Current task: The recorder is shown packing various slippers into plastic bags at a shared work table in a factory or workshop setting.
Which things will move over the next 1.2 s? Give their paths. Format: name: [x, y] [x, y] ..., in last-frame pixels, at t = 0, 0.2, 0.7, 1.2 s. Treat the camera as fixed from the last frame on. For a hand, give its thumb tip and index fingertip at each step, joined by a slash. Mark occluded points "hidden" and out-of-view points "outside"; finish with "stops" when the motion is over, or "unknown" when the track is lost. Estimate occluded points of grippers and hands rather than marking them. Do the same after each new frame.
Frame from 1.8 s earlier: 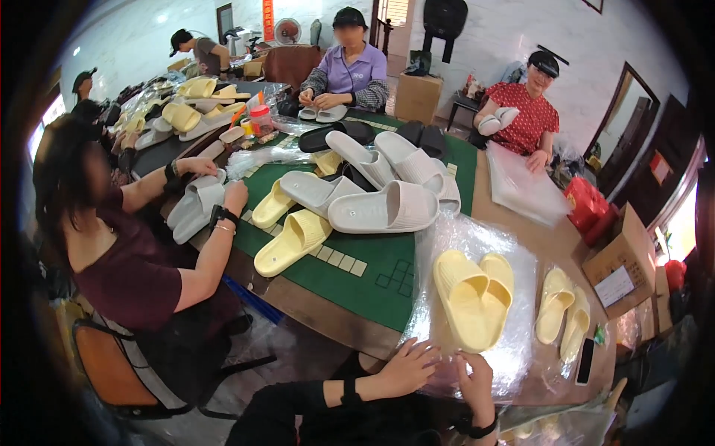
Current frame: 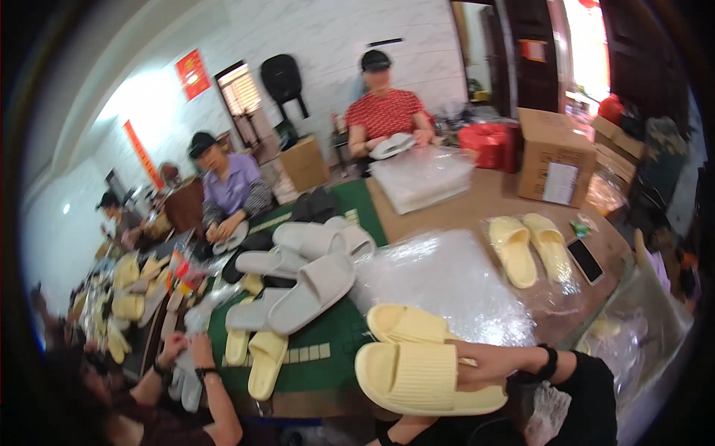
pair of yellow slippers: [422, 363] [446, 390] [478, 411] [469, 406]
left hand: [432, 392]/[436, 376] [433, 406]/[430, 387] [431, 374]/[427, 350] [412, 365]/[413, 343]
right hand: [452, 382]/[429, 358] [484, 395]/[456, 383] [524, 409]/[495, 406] [508, 408]/[484, 400]

